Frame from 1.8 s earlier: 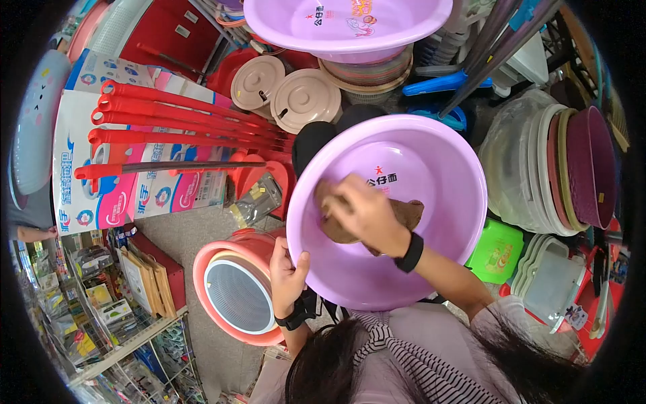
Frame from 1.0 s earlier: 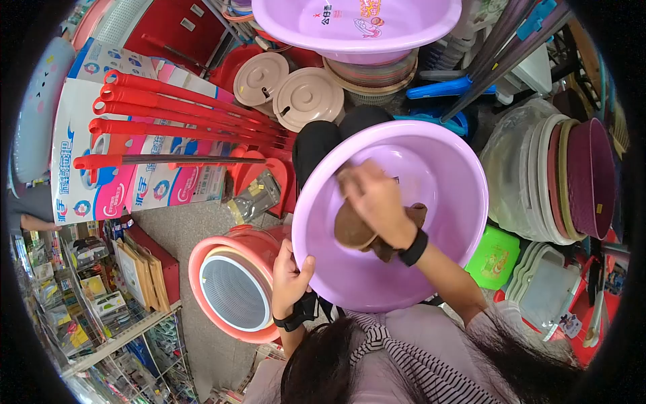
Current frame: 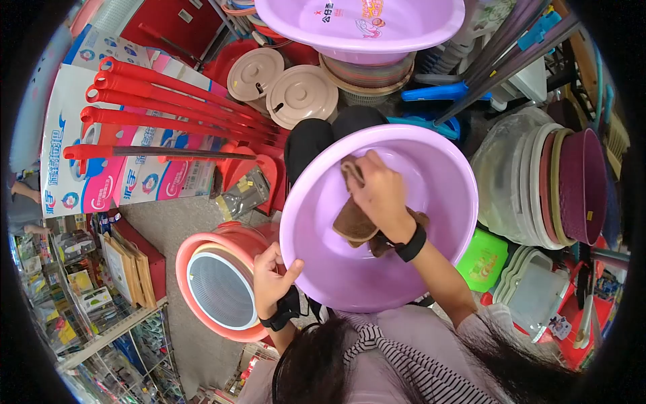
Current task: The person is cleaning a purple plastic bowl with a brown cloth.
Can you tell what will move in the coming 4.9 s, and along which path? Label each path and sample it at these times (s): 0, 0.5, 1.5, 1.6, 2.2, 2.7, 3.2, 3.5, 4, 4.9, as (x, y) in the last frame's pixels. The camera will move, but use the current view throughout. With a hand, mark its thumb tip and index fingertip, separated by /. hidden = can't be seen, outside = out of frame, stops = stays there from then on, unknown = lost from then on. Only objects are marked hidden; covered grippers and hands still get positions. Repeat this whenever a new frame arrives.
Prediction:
purple plastic basin: (380, 217) (374, 218) (371, 203) (378, 203) stops
brown cloth: (359, 214) (353, 214) (425, 179) (390, 182) (348, 206) (373, 201) (375, 205) (349, 197) (363, 205) (340, 200)
left hand: (302, 259)/(291, 256) (291, 234)/(289, 232) (279, 236)/(293, 236) (283, 239)/(298, 237) (287, 244)/(300, 237) (285, 241)/(300, 238) (289, 245)/(302, 236) (291, 250)/(303, 236) (288, 244)/(300, 231) (293, 246)/(299, 229)
right hand: (348, 169)/(356, 172) (339, 184)/(350, 186) (445, 148)/(453, 150) (399, 159)/(409, 158) (331, 182)/(331, 177) (314, 220)/(311, 211) (314, 230)/(314, 224) (345, 170)/(348, 171) (314, 226)/(312, 213) (324, 190)/(327, 181)

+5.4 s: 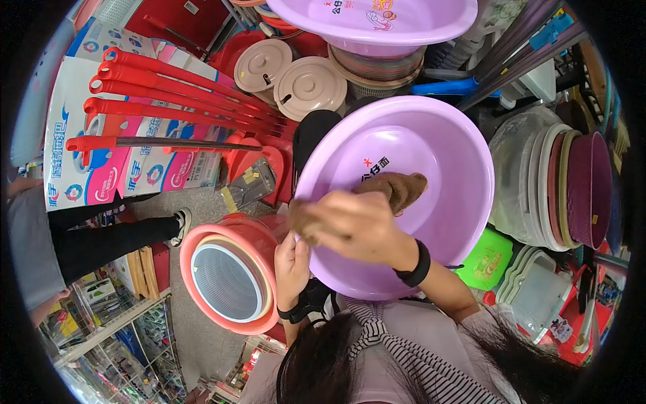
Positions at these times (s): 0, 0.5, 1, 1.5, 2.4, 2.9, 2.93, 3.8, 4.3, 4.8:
purple plastic basin: (394, 197) (389, 198) (388, 203) (389, 197) (388, 203) stops
brown cloth: (376, 192) (344, 202) (364, 188) (362, 183) (362, 189) (377, 186) (377, 187) (358, 204) (416, 220) (381, 271)
left hand: (302, 241)/(307, 222) (303, 240)/(306, 223) (304, 249)/(305, 234) (310, 244)/(311, 226) (309, 254)/(311, 241) (306, 256)/(308, 244) (307, 256)/(309, 245) (318, 249)/(310, 229) (306, 245)/(302, 236) (307, 240)/(302, 230)
right hand: (313, 231)/(307, 222) (324, 203)/(320, 187) (364, 157)/(369, 143) (368, 149)/(376, 135) (382, 148)/(386, 142) (390, 145)/(395, 133) (393, 144)/(398, 132) (353, 165)/(350, 157) (421, 177)/(419, 177) (368, 246)/(370, 245)

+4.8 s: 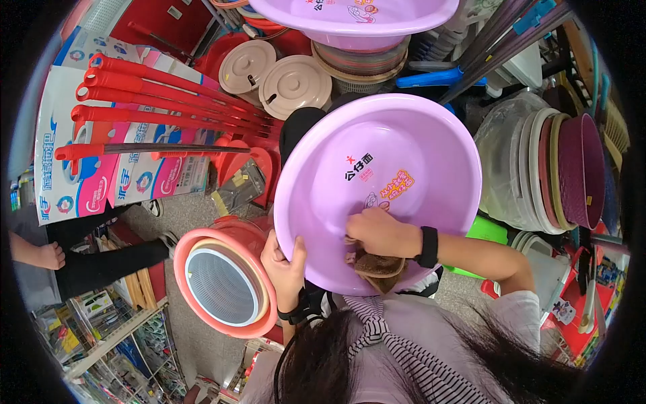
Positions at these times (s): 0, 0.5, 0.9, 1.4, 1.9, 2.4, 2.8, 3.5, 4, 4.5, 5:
brown cloth: (378, 265) (389, 167) (379, 173) (353, 187) (358, 179) (352, 182) (383, 184) (350, 191) (354, 193) (369, 177) (352, 192)
left hand: (301, 237)/(295, 227) (305, 234)/(299, 221) (314, 238)/(308, 218) (308, 244)/(301, 226) (307, 249)/(300, 231) (307, 248)/(300, 230) (305, 245)/(300, 227) (311, 247)/(305, 230) (308, 244)/(294, 231) (289, 226)/(282, 226) (291, 233)/(285, 234)
right hand: (363, 239)/(365, 238) (403, 134)/(409, 111) (325, 175)/(321, 159) (333, 175)/(329, 157) (362, 145)/(365, 132) (367, 140)/(370, 124) (348, 160)/(344, 150) (350, 158)/(348, 143) (356, 155)/(356, 140) (388, 147)/(403, 124) (348, 175)/(349, 158)

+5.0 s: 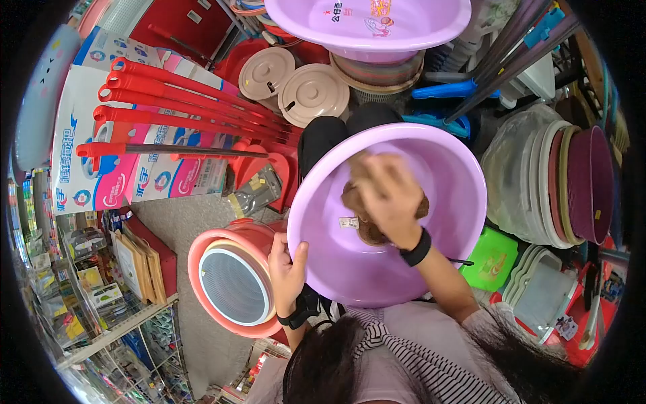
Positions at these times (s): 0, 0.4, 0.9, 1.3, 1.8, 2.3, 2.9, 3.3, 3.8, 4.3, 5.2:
brown cloth: (363, 202) (395, 206) (366, 206) (371, 214) (368, 214) (399, 244) (381, 221) (385, 202) (402, 177) (402, 182) (460, 168)
left hand: (304, 239)/(298, 239) (300, 242)/(297, 243) (302, 245)/(297, 247) (315, 249)/(303, 249) (316, 252)/(306, 252) (309, 252)/(299, 252) (305, 247)/(295, 250) (314, 250)/(302, 251) (307, 247)/(298, 243) (294, 254)/(309, 248) (310, 230)/(313, 225)
right hand: (361, 186)/(361, 169) (342, 199)/(342, 189) (368, 172)/(372, 159) (351, 180)/(353, 164) (367, 185)/(366, 171) (415, 217)/(412, 219) (390, 191)/(388, 172) (333, 205)/(340, 185) (418, 138)/(431, 123) (415, 135)/(419, 116) (486, 130)/(499, 111)

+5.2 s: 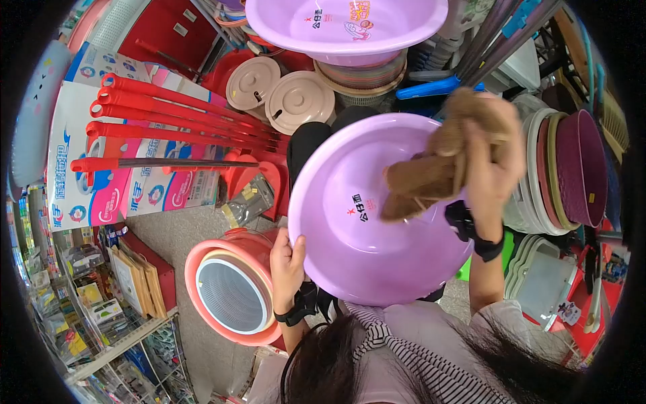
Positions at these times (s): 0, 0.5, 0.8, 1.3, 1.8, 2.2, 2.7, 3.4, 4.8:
purple plastic basin: (385, 208) (371, 190) (375, 191) (372, 194) (377, 193) (375, 192) (381, 196) (378, 192) (383, 198)
brown cloth: (442, 162) (520, 199) (391, 176) (371, 207) (339, 193) (379, 210) (344, 193) (382, 210) (357, 211)
left hand: (301, 234)/(304, 230) (295, 243)/(290, 230) (299, 233)/(293, 228) (303, 245)/(292, 227) (307, 244)/(296, 224) (305, 241)/(293, 221) (309, 248)/(305, 241) (306, 238)/(303, 233) (311, 247)/(310, 241)
right hand: (466, 122)/(477, 102) (592, 186)/(601, 163) (388, 160)/(393, 134) (312, 192)/(308, 174) (330, 161)/(329, 146) (312, 222)/(308, 213) (340, 164)/(346, 149) (317, 212)/(311, 201) (352, 172)/(353, 159)

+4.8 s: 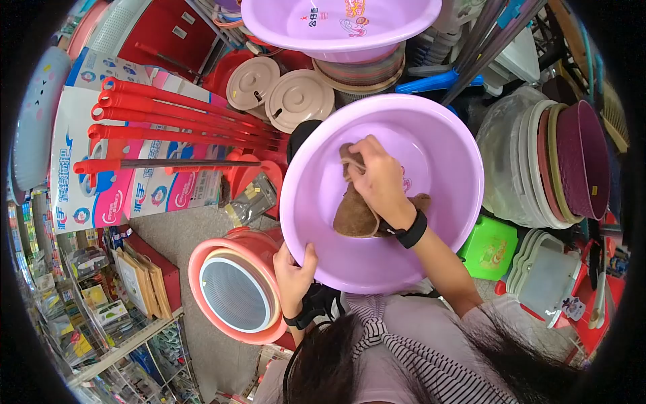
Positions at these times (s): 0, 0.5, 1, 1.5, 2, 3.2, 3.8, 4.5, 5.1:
brown cloth: (356, 207) (354, 194) (358, 222) (370, 185) (353, 214) (355, 167) (339, 184) (351, 188) (351, 190)
left hand: (312, 244)/(310, 238) (315, 247)/(312, 242) (306, 237)/(301, 228) (311, 245)/(307, 235) (308, 237)/(302, 227) (307, 240)/(301, 232) (309, 240)/(305, 232) (308, 246)/(304, 239) (312, 252)/(308, 248)
right hand: (351, 168)/(351, 155) (360, 144)/(363, 131) (320, 204)/(319, 195) (371, 133)/(377, 130) (321, 179)/(325, 174) (339, 154)/(345, 136) (342, 160)/(342, 146) (335, 164)/(336, 154) (360, 145)/(368, 142)

